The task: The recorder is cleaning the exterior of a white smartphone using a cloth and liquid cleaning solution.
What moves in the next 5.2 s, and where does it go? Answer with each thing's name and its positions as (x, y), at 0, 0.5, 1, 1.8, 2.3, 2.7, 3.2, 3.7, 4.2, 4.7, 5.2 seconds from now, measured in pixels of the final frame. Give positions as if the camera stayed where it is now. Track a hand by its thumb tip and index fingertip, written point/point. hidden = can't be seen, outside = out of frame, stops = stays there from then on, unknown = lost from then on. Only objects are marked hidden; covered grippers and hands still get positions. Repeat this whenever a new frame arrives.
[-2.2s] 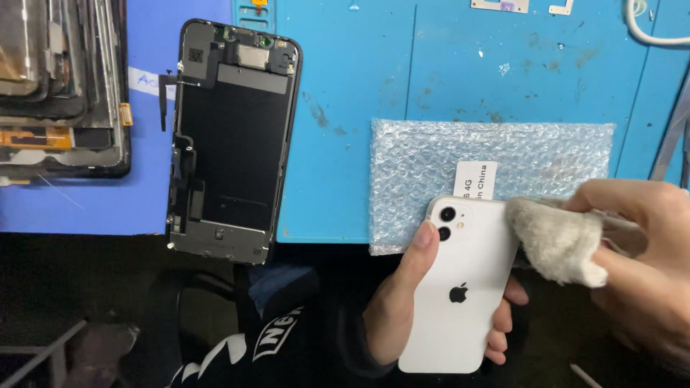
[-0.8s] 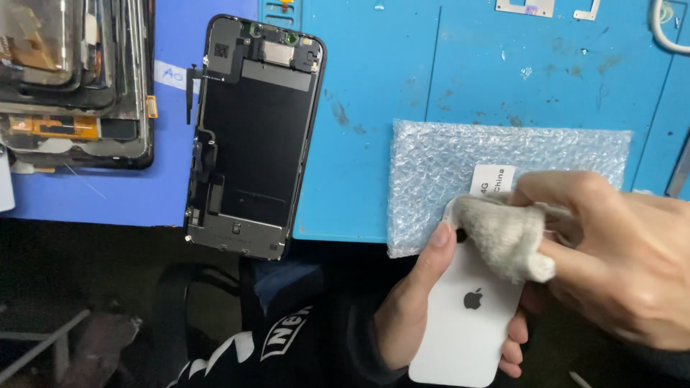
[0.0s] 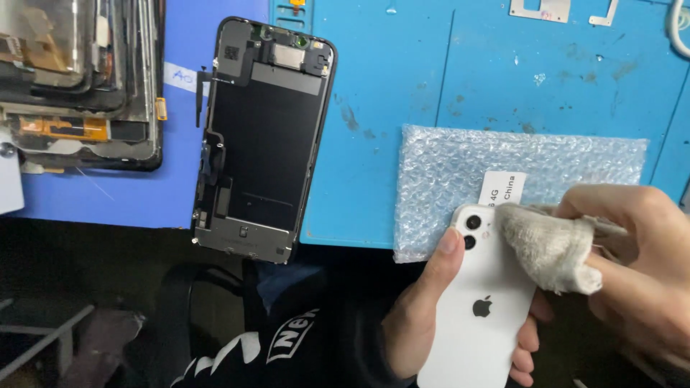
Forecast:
white smartphone: (483, 300) (476, 292) (480, 294) (476, 296) (480, 296) (474, 284) (477, 285) (480, 285) (475, 284) stops
off-white cleaning cloth: (550, 248) (505, 234) (514, 232) (513, 258) (508, 271) (493, 227) (496, 223) (498, 225) (489, 221) stops
left hand: (436, 238)/(514, 314) (431, 230)/(515, 300) (435, 235)/(519, 319) (429, 228)/(518, 276) (430, 229)/(517, 266) (433, 225)/(523, 241) (429, 227)/(523, 247) (432, 217)/(527, 238) (430, 214)/(533, 243) (430, 213)/(530, 233) (429, 210)/(534, 228)
right hand: (551, 248)/(542, 211) (542, 265)/(505, 220) (545, 255)/(530, 222) (553, 294)/(522, 246) (538, 303)/(504, 249) (530, 290)/(503, 245) (532, 292)/(510, 245) (533, 294)/(510, 245) (528, 286)/(513, 246) (529, 290)/(513, 249) (532, 284)/(511, 244)

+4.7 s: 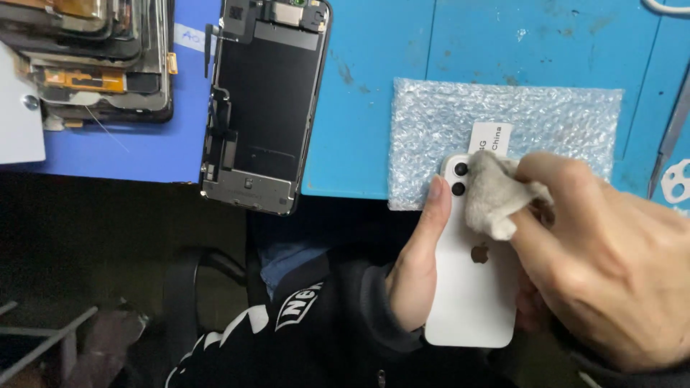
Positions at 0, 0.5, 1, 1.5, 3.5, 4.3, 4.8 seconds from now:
white smartphone: (479, 250) (481, 248) (485, 256) stops
off-white cleaning cloth: (496, 195) (498, 192) (544, 305) (506, 225) hidden hidden hidden
left hand: (437, 183)/(534, 203) (435, 181)/(537, 198) (434, 182)/(526, 203) (427, 179)/(532, 194) (440, 195)/(528, 261) (447, 190)/(534, 250) (444, 187)/(541, 228)
right hand: (533, 258)/(517, 218) (536, 252)/(515, 214) (564, 320)/(539, 284) (544, 242)/(547, 225) unknown

